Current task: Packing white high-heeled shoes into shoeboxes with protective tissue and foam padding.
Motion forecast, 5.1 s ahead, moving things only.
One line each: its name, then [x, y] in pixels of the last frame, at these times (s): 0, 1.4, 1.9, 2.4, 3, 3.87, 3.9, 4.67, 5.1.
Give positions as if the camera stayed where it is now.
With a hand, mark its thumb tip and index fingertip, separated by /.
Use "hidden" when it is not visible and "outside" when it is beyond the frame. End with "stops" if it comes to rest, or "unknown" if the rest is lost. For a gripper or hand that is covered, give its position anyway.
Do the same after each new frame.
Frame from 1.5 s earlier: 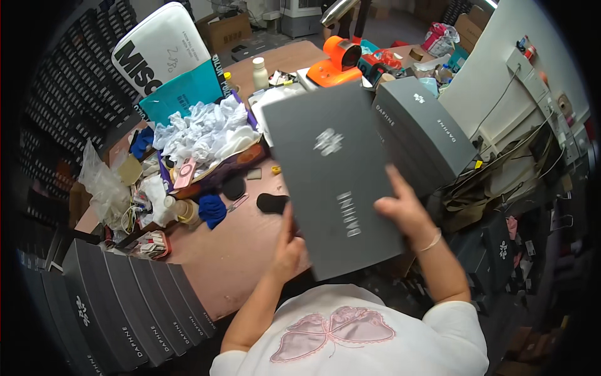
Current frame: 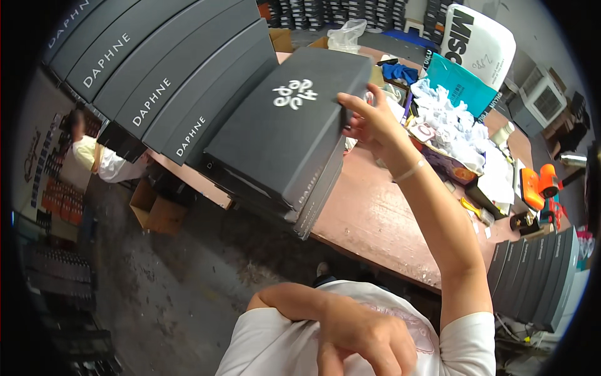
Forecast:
grey DAPHNE shoebox lid: [286, 118] [396, 180] stops
grey shoebox base: [305, 190] [433, 204] stops
white high-heeled shoe: hidden [394, 215] [404, 221] [375, 203] [383, 221] [374, 199] [375, 199] [411, 199] [411, 231]
white tissue shoe wrap: hidden [392, 215] [401, 222] [370, 205] [394, 216] [370, 201] [371, 201] [409, 194] [396, 199]
small green and white packet: hidden [418, 213] [430, 225] stops
left hand: outside [393, 245]/[404, 230] [396, 236]/[401, 237] [374, 227]/[367, 212] [366, 219]/[384, 228] [364, 195]/[374, 196] [365, 195]/[375, 196] [378, 193]/[375, 193] [361, 142]/[370, 146]
right hand: [343, 101]/[365, 88] [406, 230]/[414, 212] [418, 228]/[422, 215] [397, 219]/[403, 209] [434, 205]/[421, 205] [398, 224]/[405, 204] [403, 222]/[409, 203] [404, 235]/[410, 219] [416, 252]/[422, 235]

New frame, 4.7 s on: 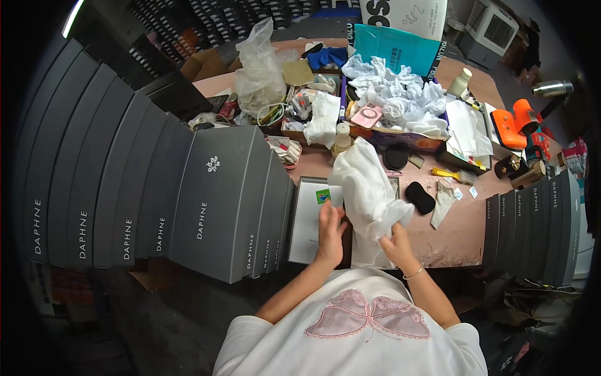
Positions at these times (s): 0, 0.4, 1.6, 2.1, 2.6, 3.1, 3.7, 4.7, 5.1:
white high-heeled shoe: [371, 197] [379, 233] [340, 239] [347, 228] [348, 237] [342, 241] [346, 243] [346, 244] [345, 234]
white tissue shoe wrap: [368, 190] [360, 200] [323, 162] stops
crumpled white paper stuffing: hidden hidden [342, 241] [382, 199] stops
left hand: [330, 207]/[331, 202] [296, 157]/[309, 156] [342, 263]/[326, 229] [347, 245]/[332, 216] [338, 216]/[329, 205] [334, 207]/[336, 200] [337, 205]/[342, 199] [341, 204]/[345, 198] [345, 237]/[343, 224]
right hand: [374, 238]/[376, 219] [392, 253]/[393, 233] [349, 255]/[346, 232] [383, 213]/[392, 196] [338, 230]/[346, 228] [330, 256]/[336, 247] [365, 254]/[354, 241] [345, 246]/[340, 238] [382, 206]/[380, 196]

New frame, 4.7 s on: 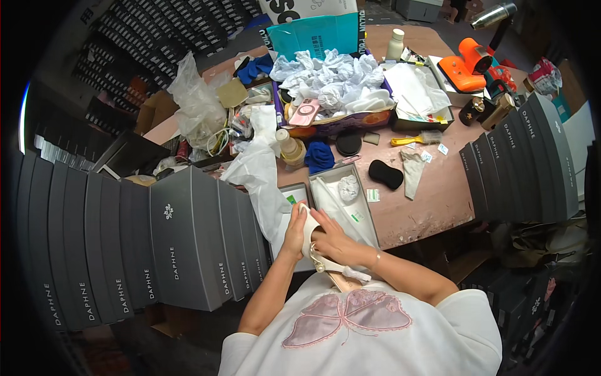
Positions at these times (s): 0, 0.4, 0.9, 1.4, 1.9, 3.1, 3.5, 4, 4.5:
white high-heeled shoe: [317, 244] [310, 231] [292, 239] [319, 231] [308, 226] [273, 218] [263, 219] [270, 215] [271, 220]
crumpled white paper stuffing: [348, 189] [345, 191] [335, 203] [331, 222] [319, 208] hidden hidden hidden hidden
left hand: [301, 208]/[306, 200] [314, 238]/[312, 226] [314, 254]/[300, 228] [326, 245]/[313, 217] [312, 228]/[317, 214] [297, 219]/[309, 195] [282, 212]/[299, 193] [281, 212]/[297, 190] [278, 210]/[293, 190]
right hand: [314, 248]/[311, 239] [345, 196]/[342, 187] [336, 214]/[331, 195] [332, 238]/[328, 222] [329, 211]/[330, 188] [317, 252]/[318, 255] [319, 276]/[317, 258] [311, 252]/[317, 251] [319, 248]/[317, 250]

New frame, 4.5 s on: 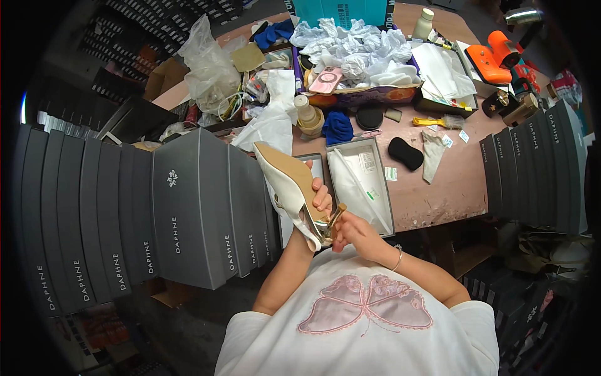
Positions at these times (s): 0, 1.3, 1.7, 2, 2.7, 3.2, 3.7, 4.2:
white high-heeled shoe: [353, 190] [353, 190] [350, 190] [351, 204] [324, 197] [338, 213] [341, 218] [389, 215]
white tissue shoe wrap: [353, 190] [353, 190] [349, 190] [350, 202] [331, 193] [337, 205] [322, 219] [356, 214]
left hand: [292, 181]/[310, 160] [311, 200]/[299, 183] [326, 207]/[297, 182] [336, 224]/[324, 209] [287, 225]/[320, 211] [314, 215]/[322, 203] [279, 210]/[303, 197] [299, 183]/[311, 180]
right hand: [335, 226]/[331, 227] [348, 222]/[346, 216] [358, 200]/[357, 186] [347, 211]/[351, 191] [349, 199]/[345, 172] [343, 195]/[339, 184] [367, 220]/[369, 196] [409, 226]/[409, 211]

